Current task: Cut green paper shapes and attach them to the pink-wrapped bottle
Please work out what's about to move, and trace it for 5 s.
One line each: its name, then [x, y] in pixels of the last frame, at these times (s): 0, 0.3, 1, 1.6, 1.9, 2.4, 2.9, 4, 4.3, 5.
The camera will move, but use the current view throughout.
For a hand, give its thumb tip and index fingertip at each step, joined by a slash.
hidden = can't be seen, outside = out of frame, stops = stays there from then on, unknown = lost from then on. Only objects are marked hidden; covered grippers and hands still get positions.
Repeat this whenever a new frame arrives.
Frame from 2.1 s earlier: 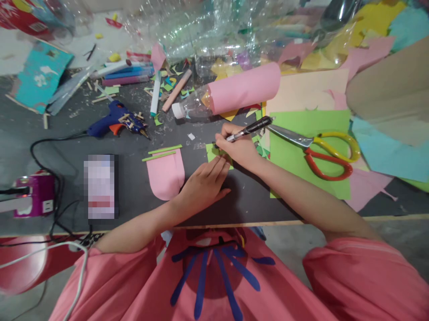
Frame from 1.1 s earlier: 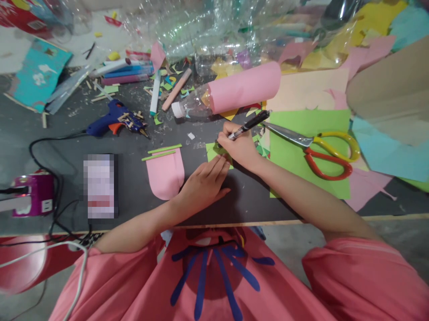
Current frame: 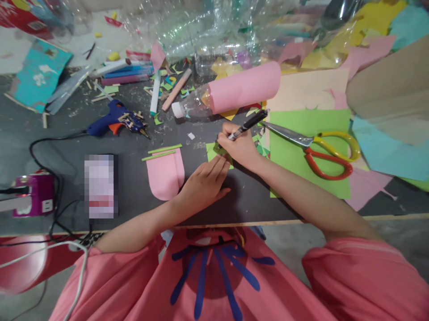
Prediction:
black marker pen: [245, 127] [246, 125] [259, 130] [247, 153] [248, 156] [241, 157] [253, 148] [254, 156] stops
small green paper piece: [212, 152] [212, 152] [212, 151] [213, 152] [213, 152] [213, 152] [210, 156] [216, 162] stops
small green paper piece: [227, 157] [227, 157] [227, 155] [227, 154] [227, 155] [226, 155] [227, 153] [236, 171] stops
left hand: [227, 186]/[229, 162] [226, 187]/[229, 163] [227, 186]/[229, 162] [226, 183]/[229, 164] [227, 184]/[229, 165] [227, 184]/[229, 166] [222, 176]/[225, 164] [225, 167]/[230, 167] [227, 165]/[229, 173] [227, 167]/[233, 176]
right hand: [219, 136]/[232, 141] [219, 136]/[232, 141] [223, 121]/[225, 134] [229, 142]/[220, 139] [228, 147]/[218, 139] [229, 150]/[218, 140] [230, 144]/[226, 130] [223, 146]/[223, 139] [222, 146]/[222, 140] [220, 150]/[222, 143]

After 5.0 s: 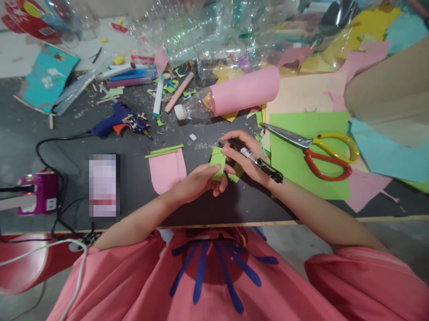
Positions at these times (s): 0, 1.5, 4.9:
black marker pen: [253, 160] [235, 162] [235, 162]
small green paper piece: [217, 163] [210, 155] [205, 154]
left hand: [228, 166]/[234, 176] [213, 159]/[207, 171] [207, 161]/[202, 172]
right hand: [221, 150]/[223, 144] [323, 162]/[321, 143] unknown

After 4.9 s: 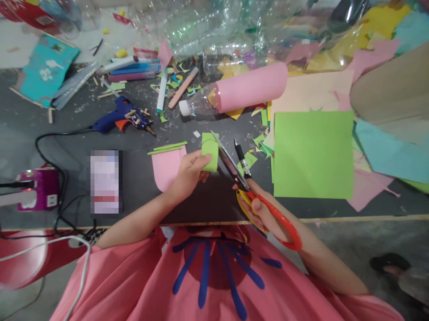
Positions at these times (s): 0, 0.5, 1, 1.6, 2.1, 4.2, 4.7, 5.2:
small green paper piece: [210, 152] [209, 151] [208, 152] [208, 142] [199, 149] [200, 142] [197, 140] [197, 139]
left hand: [212, 158]/[206, 169] [210, 155]/[210, 166] [208, 152]/[208, 163] [205, 154]/[215, 164] [207, 151]/[209, 169] [204, 147]/[202, 168] [200, 142]/[198, 162] [201, 141]/[207, 154]

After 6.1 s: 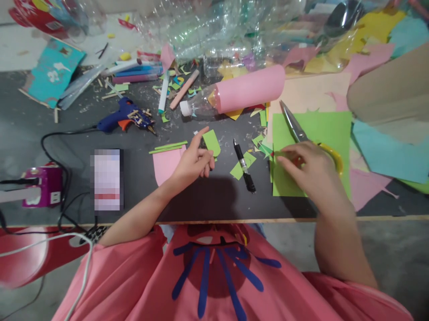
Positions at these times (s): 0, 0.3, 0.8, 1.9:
small green paper piece: [212, 143] [214, 152] [219, 159] hidden
small green paper piece: [243, 165] [243, 165] [269, 139] [217, 152]
left hand: [214, 153]/[208, 129] [215, 154]/[209, 131] [221, 160]/[225, 154] [216, 152]/[207, 160]
right hand: [280, 158]/[280, 156] [251, 161]/[256, 162] [276, 141]/[282, 144] [307, 166]/[314, 143]

